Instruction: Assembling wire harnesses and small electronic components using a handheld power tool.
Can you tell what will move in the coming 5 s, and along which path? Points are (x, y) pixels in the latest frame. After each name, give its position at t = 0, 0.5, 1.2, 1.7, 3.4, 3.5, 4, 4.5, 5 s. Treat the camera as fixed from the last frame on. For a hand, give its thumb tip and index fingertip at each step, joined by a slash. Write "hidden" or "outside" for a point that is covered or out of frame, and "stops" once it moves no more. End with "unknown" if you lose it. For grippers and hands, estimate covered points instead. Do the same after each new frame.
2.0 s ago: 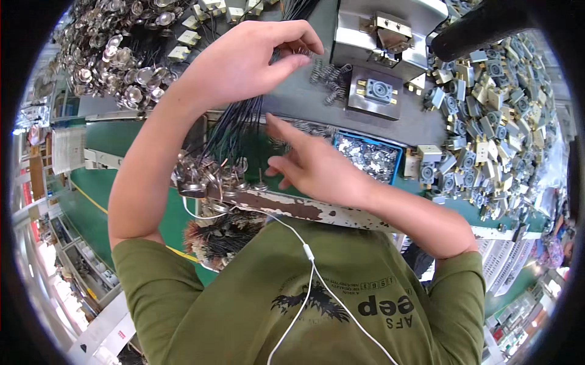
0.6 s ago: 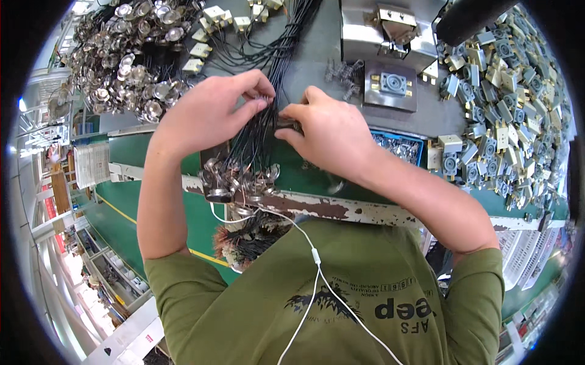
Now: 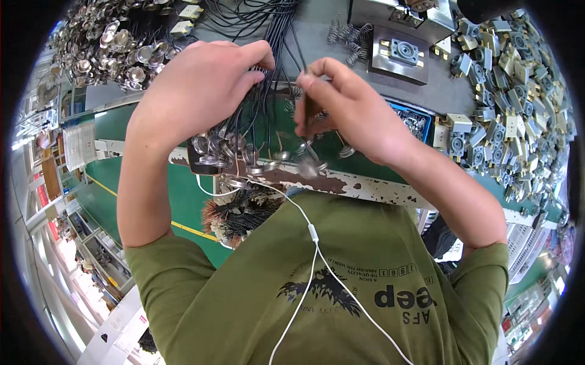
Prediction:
black wire with metal disc: (307, 155) (404, 44) (399, 99) (439, 103) (428, 76) (428, 76) (401, 87) (401, 56) (397, 57)
small coil spring: (261, 71) (285, 35) hidden hidden hidden hidden hidden hidden hidden
left hand: (255, 73)/(257, 62) (280, 44)/(285, 31) (396, 55)/(396, 47) (408, 73)/(413, 54) (380, 81)/(381, 66) (387, 84)/(383, 64) (383, 97)/(371, 69) (397, 62)/(399, 45) (392, 65)/(391, 45)
right hand: (300, 80)/(297, 90) (429, 68)/(412, 41) (406, 116)/(403, 87) (432, 124)/(437, 84) (423, 86)/(427, 52) (422, 86)/(427, 51) (408, 99)/(391, 72) unknown

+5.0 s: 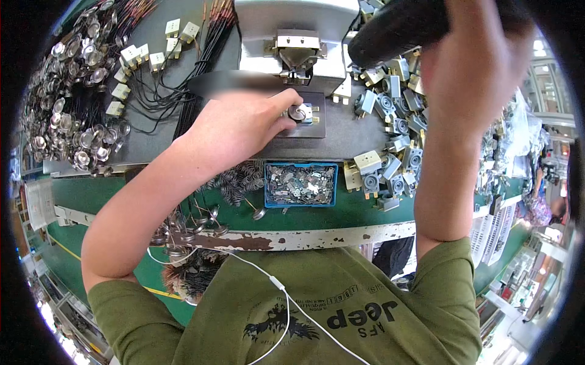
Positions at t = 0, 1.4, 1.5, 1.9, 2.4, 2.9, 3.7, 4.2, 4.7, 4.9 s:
black electric screwdriver: (430, 20) outside outside (423, 27) (400, 33) (383, 53) (441, 32) outside outside outside
left hand: (289, 125)/(288, 105) (292, 128)/(288, 107) (292, 127)/(287, 108) (292, 125)/(285, 104) (291, 126)/(288, 105) (289, 124)/(291, 101) (299, 195)/(302, 190) (294, 192)/(312, 184) (292, 187)/(297, 181) (291, 156)/(290, 151)

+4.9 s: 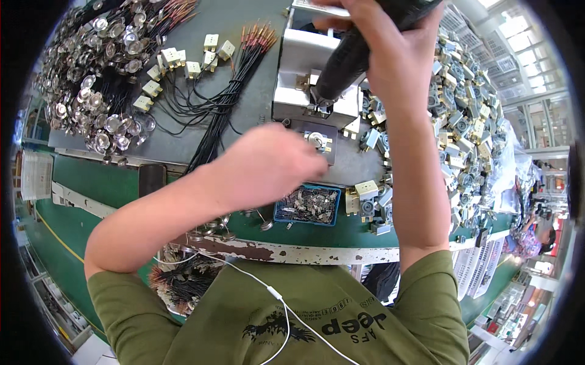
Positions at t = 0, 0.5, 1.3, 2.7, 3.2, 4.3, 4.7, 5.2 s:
black electric screwdriver: (384, 23) (419, 87) (347, 75) (426, 59) stops
grey thermostat housing with brass tabs: (318, 142) (318, 142) (318, 142) (240, 23) (190, 55) stops
black wire with metal disc: (315, 141) (310, 140) (312, 139) (231, 27) hidden hidden hidden hidden
left hand: (306, 175)/(305, 171) (294, 148)/(294, 144) (290, 149)/(292, 140) (243, 65)/(241, 39) (247, 123)/(252, 110) (252, 128)/(258, 113) (231, 132)/(235, 126) (246, 131)/(250, 118)
right hand: outside (362, 62)/(449, 20) (291, 65)/outside (446, 71)/(502, 67) (394, 149)/(403, 128) (269, 136)/(271, 117) (350, 139)/(348, 118) (383, 151)/(382, 130)

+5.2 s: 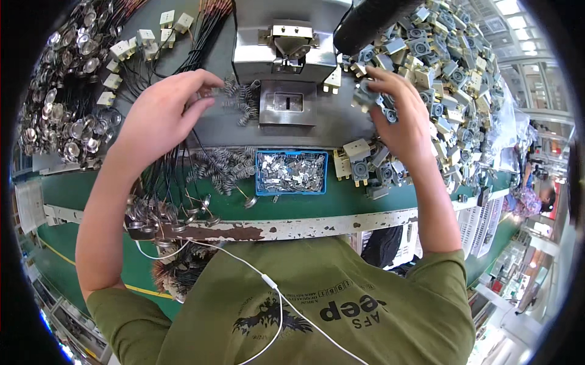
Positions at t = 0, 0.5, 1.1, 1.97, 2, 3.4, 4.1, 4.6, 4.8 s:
grey thermostat housing with brass tabs: (367, 95) (330, 113) (281, 103) (290, 99) stops
black wire with metal disc: hidden hidden hidden hidden hidden (201, 204) (228, 204) (287, 160) (303, 130)
small coil spring: (214, 91) (199, 93) (168, 106) hidden hidden hidden hidden hidden hidden
left hand: (210, 103)/(213, 89) (194, 105)/(200, 87) (169, 112)/(171, 96) (214, 173)/(224, 164) (214, 175)/(224, 167) (156, 183)/(156, 178) (172, 196)/(178, 196) (196, 124)/(194, 115) (206, 113)/(204, 101)
right hand: (371, 106)/(366, 82) (330, 132)/(336, 104) (298, 120)/(291, 91) (274, 136)/(249, 120) (272, 136)/(248, 120) (178, 169)/(186, 172) (211, 156)/(212, 154) (285, 162)/(271, 140) (309, 144)/(289, 118)

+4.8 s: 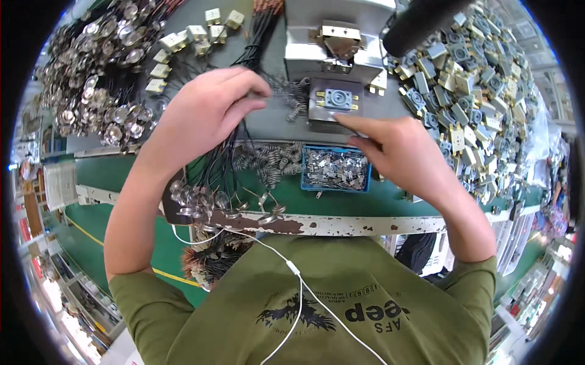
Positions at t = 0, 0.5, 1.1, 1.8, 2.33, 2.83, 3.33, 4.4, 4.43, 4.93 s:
black electric screwdriver: (425, 18) (425, 18) (425, 18) (425, 18) (425, 18) (425, 18) (406, 22) outside outside outside
black wire with metal disc: (352, 130) (361, 160) (390, 109) (366, 114) (347, 125) (345, 111) (342, 101) stops
left hand: (259, 106)/(258, 93) (329, 104)/(329, 95) (326, 123)/(329, 109) (319, 129)/(316, 119) (325, 138)/(305, 124) (327, 126)/(340, 101) (327, 110)/(331, 91) stops
right hand: (357, 144)/(339, 117) (349, 171)/(345, 140) (379, 122)/(383, 89) (361, 129)/(354, 98) (349, 138)/(338, 110) (429, 98)/(430, 60) unknown

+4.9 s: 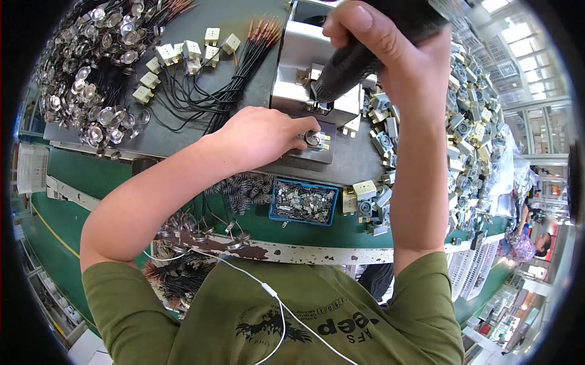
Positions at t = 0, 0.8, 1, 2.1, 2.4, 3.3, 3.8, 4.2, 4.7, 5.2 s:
black electric screwdriver: (388, 32) (424, 75) (423, 80) (412, 95) (413, 92) (434, 124) (442, 76) (436, 62) (402, 52) (409, 80)
left hand: (301, 147)/(308, 130) (299, 145)/(305, 128) (301, 146)/(307, 129) (301, 143)/(311, 128) (301, 144)/(312, 129) (296, 212)/(297, 210) (300, 213)/(307, 205) (302, 212)/(311, 203) (290, 140)/(289, 134) (287, 146)/(287, 140)
right hand: (327, 6)/outside (367, 42)/(391, 46) (374, 58)/(402, 52) (347, 70)/(371, 57) (346, 67)/(363, 61) (458, 109)/(490, 94) (420, 29)/(456, 36) (387, 13)/(439, 19) (349, 13)/(427, 1) (328, 50)/(426, 11)

